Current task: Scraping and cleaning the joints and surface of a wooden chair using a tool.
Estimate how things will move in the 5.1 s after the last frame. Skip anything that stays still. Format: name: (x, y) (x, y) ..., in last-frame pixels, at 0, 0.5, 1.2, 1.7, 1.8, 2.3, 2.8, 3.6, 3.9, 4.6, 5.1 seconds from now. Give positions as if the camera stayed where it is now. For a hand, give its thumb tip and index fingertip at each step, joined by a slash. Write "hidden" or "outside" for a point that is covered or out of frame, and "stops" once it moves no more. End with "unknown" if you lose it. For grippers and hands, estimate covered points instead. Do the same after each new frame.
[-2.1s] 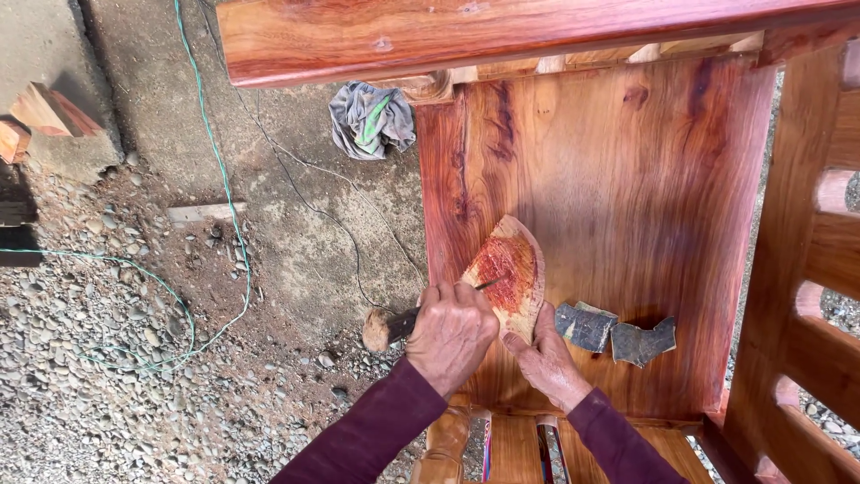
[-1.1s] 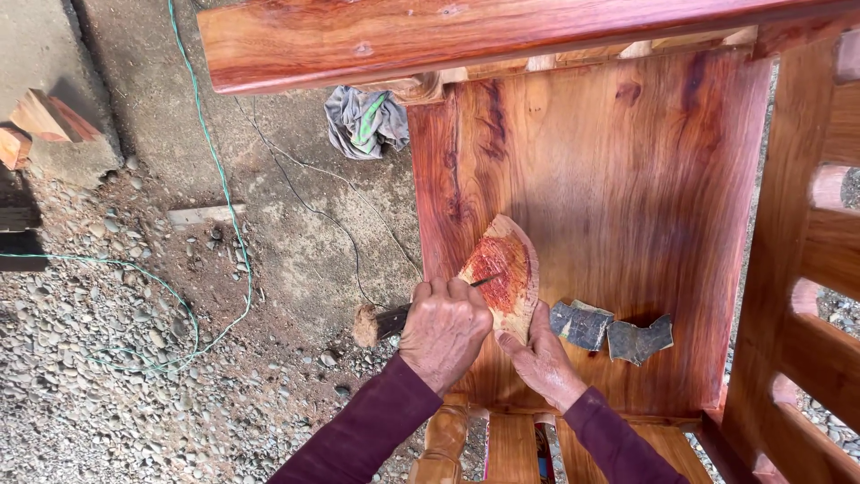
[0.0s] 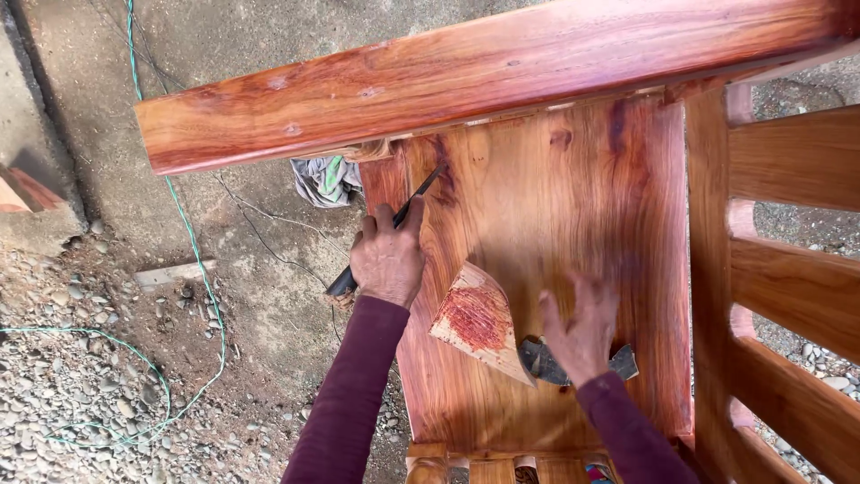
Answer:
black-handled chisel: (394, 223) (424, 179) (430, 168) (422, 163) (418, 166) (396, 181) (415, 170) (404, 187) (402, 173) stops
left hand: (409, 238)/(416, 196) (437, 188)/(446, 159) (440, 181)/(458, 145) (432, 176)/(450, 140) (426, 182)/(448, 146) (409, 195)/(429, 157) (446, 176)/(452, 137) (407, 199)/(432, 167) (415, 182)/(437, 149) (408, 182)/(428, 151) (412, 181)/(435, 145)
right hand: (547, 294)/(565, 272) (568, 245)/(615, 228) (571, 246)/(617, 231) stops

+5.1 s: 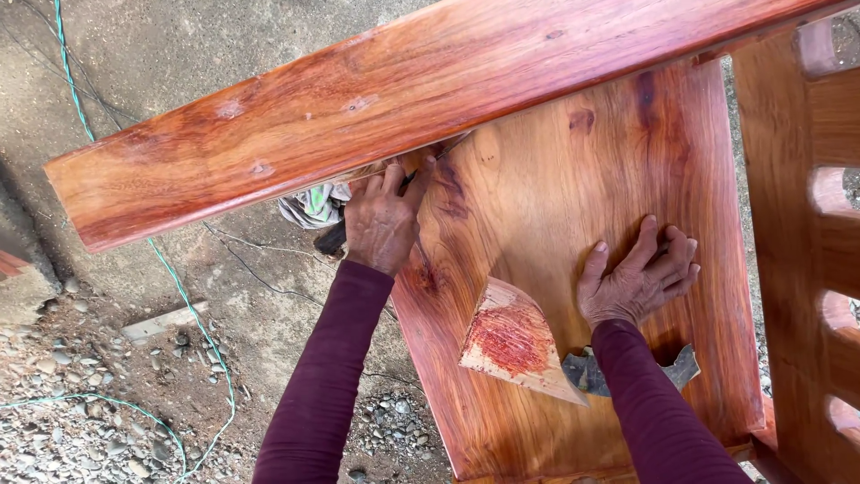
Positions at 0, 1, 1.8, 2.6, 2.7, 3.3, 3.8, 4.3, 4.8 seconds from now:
black-handled chisel: (398, 188) (404, 187) (396, 195) (384, 198) (400, 187) (369, 196) (375, 193) (376, 234) (387, 195)
left hand: (407, 200)/(428, 156) (410, 204)/(433, 156) (413, 194)/(432, 152) (406, 197)/(422, 153) (437, 174)/(434, 144) (402, 186)/(406, 151) (399, 195)/(410, 154) (380, 251)/(402, 202) (398, 197)/(414, 163)

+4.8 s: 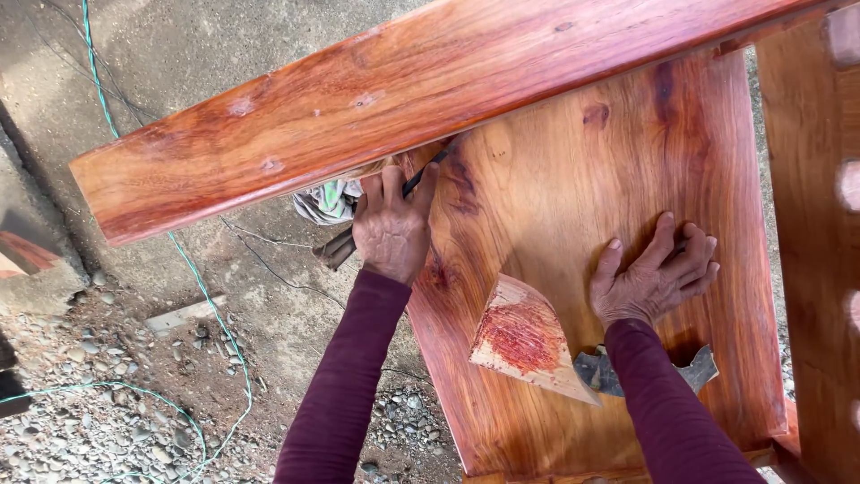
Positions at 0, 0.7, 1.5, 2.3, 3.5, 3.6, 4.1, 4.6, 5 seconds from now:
black-handled chisel: (400, 192) (395, 210) (393, 196) (395, 209) (397, 186) (401, 185) (390, 196) (387, 197) (394, 195)
left hand: (412, 195)/(428, 161) (407, 209)/(421, 175) (409, 214)/(421, 166) (417, 208)/(428, 168) (414, 194)/(434, 152) (414, 197)/(433, 152) (401, 213)/(423, 163) (397, 208)/(422, 164) (411, 208)/(431, 159)

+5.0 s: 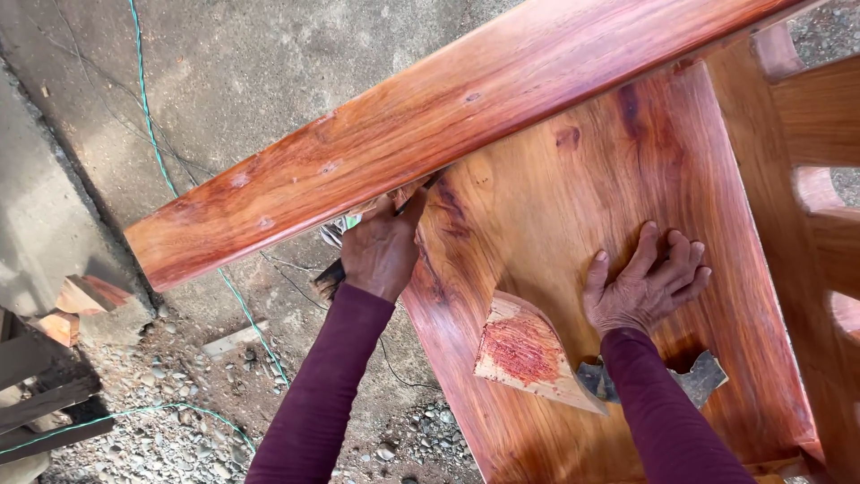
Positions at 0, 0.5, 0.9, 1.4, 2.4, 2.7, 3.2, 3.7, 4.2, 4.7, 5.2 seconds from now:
black-handled chisel: (386, 223) (383, 223) (382, 212) (399, 211) (453, 183) (454, 178) (452, 202) (458, 185) (449, 194) stops
left hand: (402, 234)/(417, 189) (404, 218)/(408, 191) (411, 202)/(413, 176) (431, 196)/(425, 170) (459, 199)/(489, 156) (460, 197)/(490, 153) (455, 223)/(481, 175) (465, 198)/(490, 157) (462, 219)/(480, 169) (456, 203)/(485, 157) (462, 191)/(481, 149)

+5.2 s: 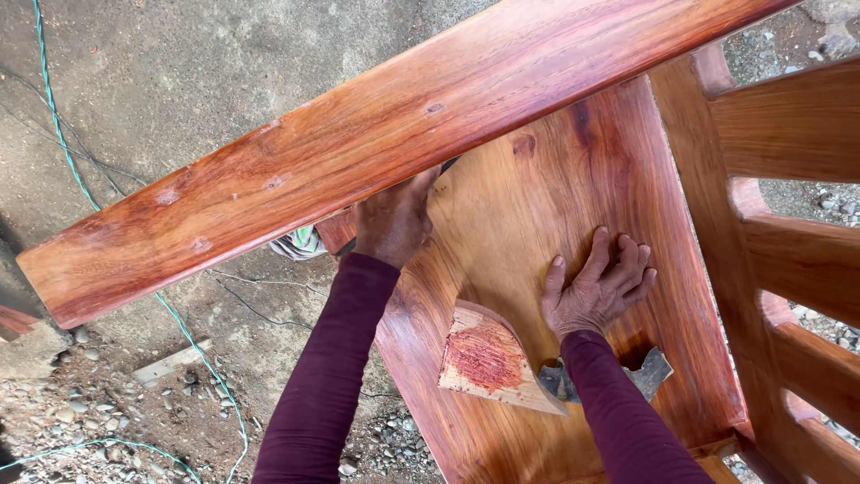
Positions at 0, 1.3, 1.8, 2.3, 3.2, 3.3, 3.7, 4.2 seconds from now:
black-handled chisel: (400, 202) (413, 208) (394, 214) (400, 204) (415, 191) (421, 183) (346, 229) (357, 223)
left hand: (419, 202)/(435, 158) (436, 203)/(445, 157) (437, 185)/(428, 159) (421, 196)/(427, 168) (454, 180)/(452, 160) (458, 173)/(456, 152) (393, 193)/(390, 184) (379, 213)/(391, 186)

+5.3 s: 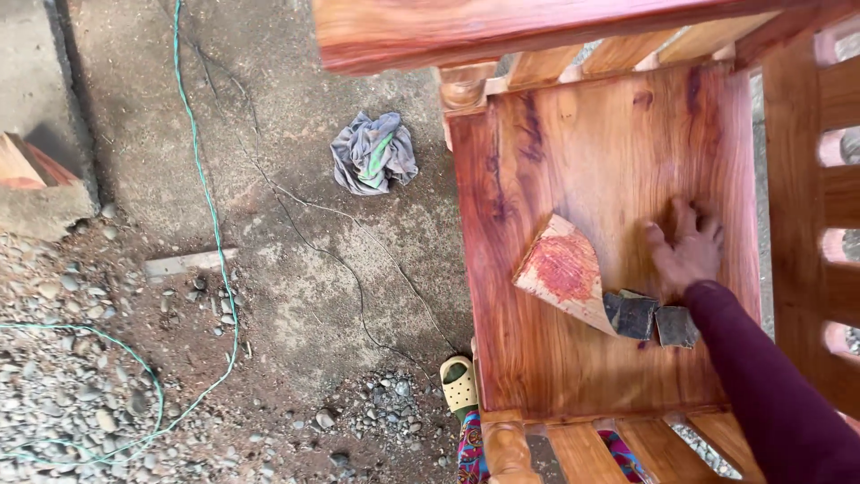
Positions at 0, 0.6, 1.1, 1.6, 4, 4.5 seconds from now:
black-handled chisel: hidden hidden (368, 420) (341, 308) hidden hidden
wood scrap with red putty: (564, 272) (577, 265) (562, 246) (558, 254) (578, 273) (531, 247)
right hand: (644, 226)/(680, 199) (597, 331)/(625, 278) (597, 306)/(606, 264) (611, 267)/(694, 219) (543, 266)/(540, 250) (539, 302)/(541, 290)

